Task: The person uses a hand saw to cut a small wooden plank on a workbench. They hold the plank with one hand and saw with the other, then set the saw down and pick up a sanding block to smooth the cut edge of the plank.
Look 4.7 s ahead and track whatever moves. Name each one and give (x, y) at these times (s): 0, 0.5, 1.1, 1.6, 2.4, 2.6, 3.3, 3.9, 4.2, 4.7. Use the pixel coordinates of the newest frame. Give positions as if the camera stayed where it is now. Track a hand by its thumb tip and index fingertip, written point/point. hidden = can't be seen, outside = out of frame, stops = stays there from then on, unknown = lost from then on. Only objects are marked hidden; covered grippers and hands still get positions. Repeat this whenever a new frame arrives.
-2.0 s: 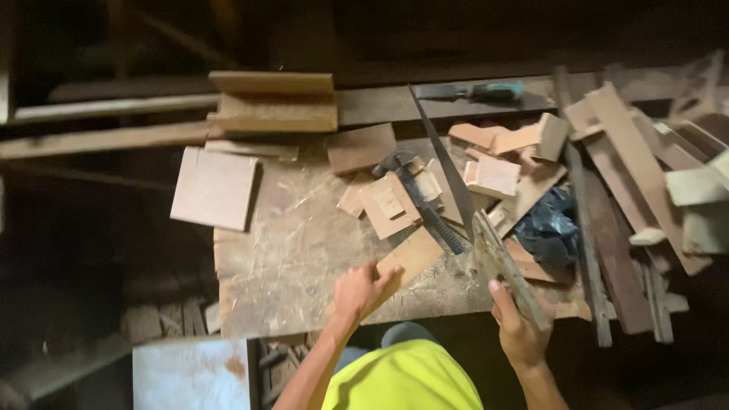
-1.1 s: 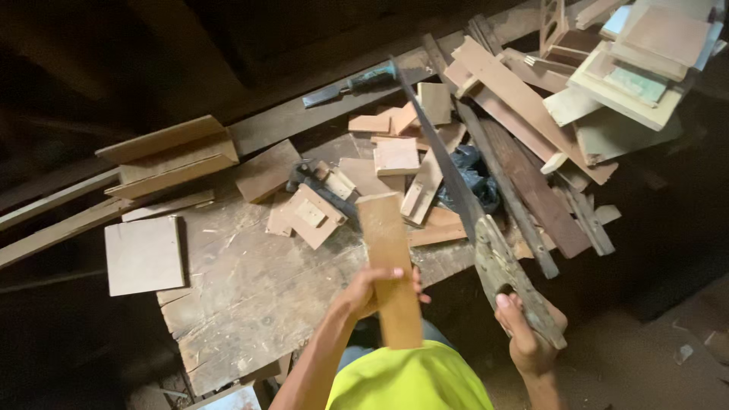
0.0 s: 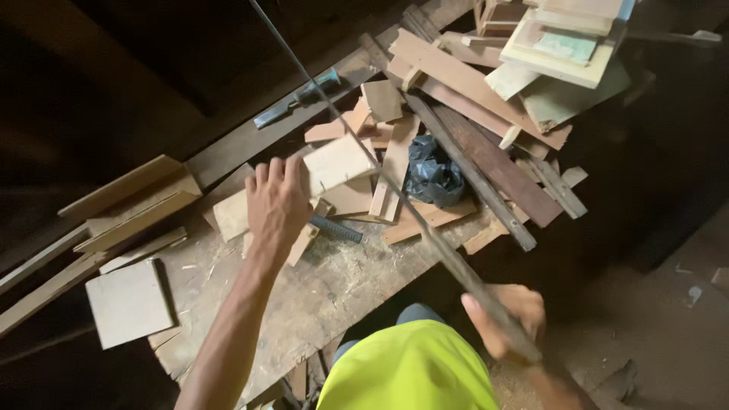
hand saw: (393, 188) (385, 201) (383, 203) (380, 204) (373, 205) (373, 212) (345, 244) (282, 383) (286, 398) (302, 387)
small wooden plank: (296, 188) (318, 183) (330, 192) (310, 184) (329, 199) (324, 206) (316, 331) (345, 397) (372, 370) (357, 370)
left hand: (304, 172)/(296, 163) (319, 200)/(320, 179) (338, 196)/(340, 193) (314, 197)/(320, 193) (335, 209)/(340, 199) (330, 214)/(337, 204) (310, 311)/(331, 304) (325, 386)/(337, 372) (371, 371)/(373, 364) (361, 373)/(341, 375)
right hand: (470, 291)/(482, 318) (466, 293)/(478, 316) (463, 294)/(478, 314) (470, 292)/(489, 306) (454, 281)/(476, 293) (464, 298)/(480, 307) (420, 310)/(430, 317) (368, 391)/(370, 379) (346, 393)/(347, 380) (348, 372)/(354, 362)

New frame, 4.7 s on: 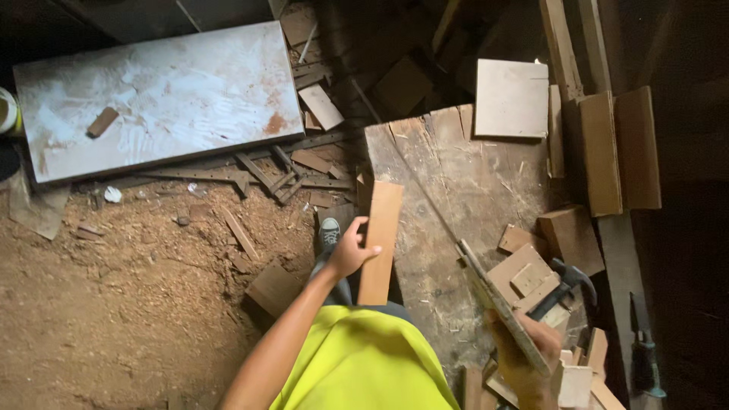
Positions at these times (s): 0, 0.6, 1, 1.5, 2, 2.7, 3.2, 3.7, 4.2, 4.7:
hand saw: (451, 236) (506, 234) (505, 249) (495, 242) (423, 279) (406, 273) (418, 285) (390, 232) (491, 271) (625, 216)
small wooden plank: (379, 243) (424, 238) (405, 247) (415, 240) (401, 240) (402, 239) (402, 235) (405, 234) (378, 235) (457, 214)
left hand: (378, 248)/(373, 222) (406, 244)/(421, 237) (399, 247)/(410, 230) (391, 250)/(372, 235) (368, 255)/(362, 254) (368, 249)/(360, 250) (370, 247)/(362, 249) (373, 248)/(365, 250) (351, 237)/(340, 234) (473, 276)/(483, 260)
right hand: (494, 314)/(497, 318) (551, 335)/(550, 332) (538, 332)/(539, 330) (531, 324)/(531, 326) (455, 328)/(453, 338) (432, 316)/(442, 333) (454, 338)/(455, 330) (406, 251)/(409, 261) (557, 339)/(546, 345) (717, 344)/(675, 343)

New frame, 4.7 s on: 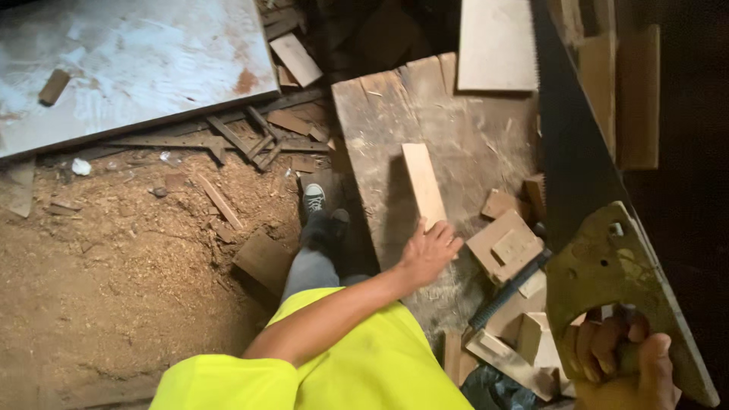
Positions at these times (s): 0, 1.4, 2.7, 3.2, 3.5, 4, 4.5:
hand saw: (590, 205) (374, 249) (401, 264) (383, 238) (389, 248) (384, 252) (386, 254)
small wooden plank: (426, 194) (329, 237) (330, 241) (331, 242) stops
left hand: (440, 258)/(451, 242) (342, 231)/(331, 228) (341, 236)/(329, 232) (345, 237)/(333, 234) (351, 239)/(340, 237) stops
right hand: (665, 343)/(625, 338) (398, 292)/(405, 299) (437, 307)/(444, 298) (423, 276)/(437, 251) (421, 284)/(436, 259) (416, 286)/(432, 262) (418, 288)/(433, 267)

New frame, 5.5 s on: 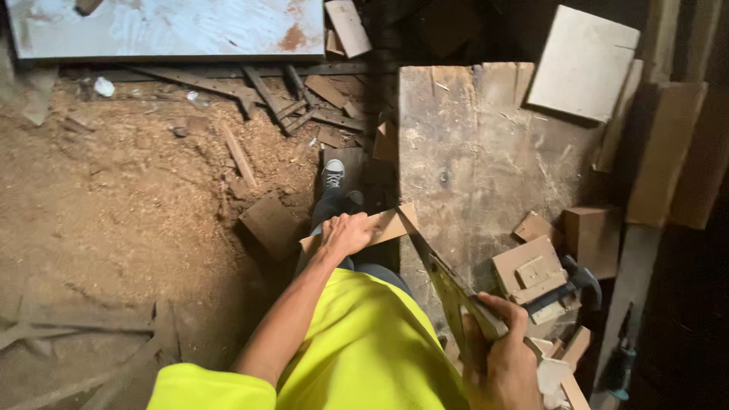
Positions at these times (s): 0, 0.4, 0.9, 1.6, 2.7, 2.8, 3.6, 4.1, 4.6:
hand saw: (447, 280) (409, 225) (400, 214) (406, 217) (405, 218) (402, 204) (467, 278) (396, 203) (427, 239)
small wooden plank: (361, 232) (355, 234) (353, 234) (353, 230) (355, 228) (350, 225) (354, 215) (344, 225) (354, 217)
left hand: (376, 230)/(363, 223) (374, 231)/(361, 223) (375, 232)/(361, 222) (372, 229)/(358, 223) (370, 226)/(356, 221) (362, 227)/(361, 210) (360, 213)/(352, 207) (368, 221)/(355, 208) (373, 219)/(356, 210)
right hand: (468, 322)/(489, 297) (425, 257)/(437, 233) (423, 246)/(433, 223) (428, 252)/(443, 229) (416, 240)/(430, 226) (407, 229)/(420, 218) (470, 297)/(509, 251) (413, 222)/(432, 198) (430, 249)/(447, 237)

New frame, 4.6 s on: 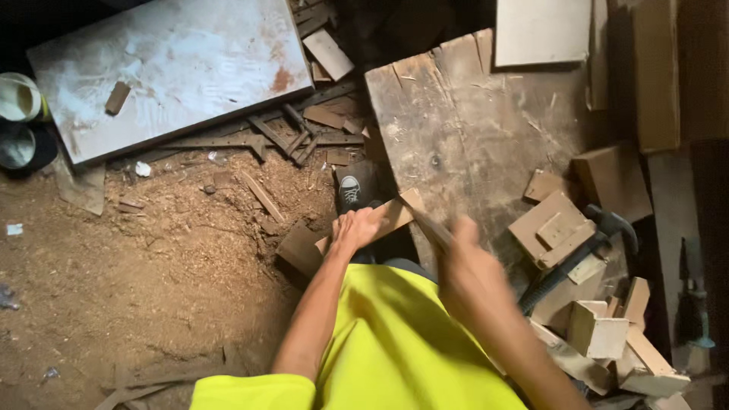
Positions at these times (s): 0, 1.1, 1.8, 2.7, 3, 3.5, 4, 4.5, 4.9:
hand saw: (427, 225) (462, 251) (458, 249) (390, 187) (421, 200) (478, 250) (519, 221) (493, 191) (496, 195)
small wooden plank: (370, 224) (373, 225) (373, 222) (365, 220) (372, 216) (371, 228) (380, 220) (383, 208) (377, 219)
left hand: (387, 222)/(372, 218) (388, 220)/(371, 215) (387, 220)/(370, 217) (385, 211)/(370, 212) (390, 208)/(381, 204) (383, 223)/(373, 227) (385, 203)/(385, 215) (401, 204)/(384, 194) (380, 234)/(381, 198)
right hand: (432, 234)/(447, 219) (452, 230)/(465, 212) (462, 235)/(475, 210) (402, 197)/(414, 176) (448, 229)/(455, 209) (510, 289)/(523, 270) (545, 290)/(571, 286) (483, 250)/(489, 255) (486, 251)/(494, 256)

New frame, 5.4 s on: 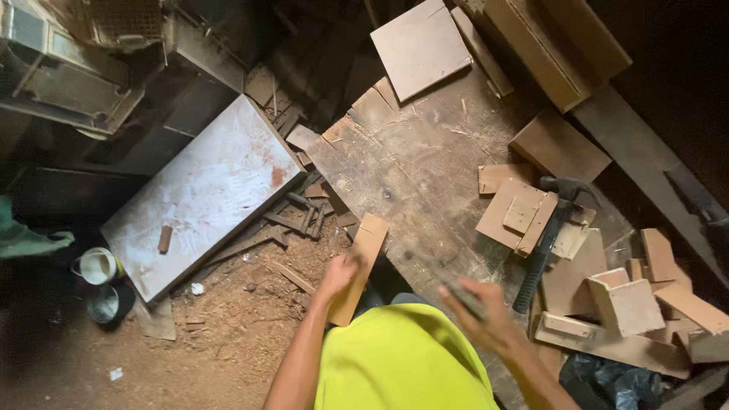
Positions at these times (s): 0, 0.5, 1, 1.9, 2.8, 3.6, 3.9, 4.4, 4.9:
hand saw: (439, 277) (408, 265) (424, 270) (411, 265) (363, 237) (367, 223) (342, 222) stops
small wooden plank: (357, 269) (366, 263) (367, 255) (374, 260) (372, 261) (372, 259) (370, 262) stops
left hand: (362, 259)/(361, 259) (368, 257)/(357, 254) (370, 247)/(358, 253) (382, 251)/(369, 253) (377, 254)/(368, 256) stops
right hand: (445, 292)/(450, 306) (434, 293)/(445, 301) (443, 294)/(467, 310) (452, 292)/(446, 248) (386, 249)/(392, 236) (395, 222)/(396, 215) (344, 218)/(351, 208) (344, 216)/(353, 199) (352, 216)/(354, 208)

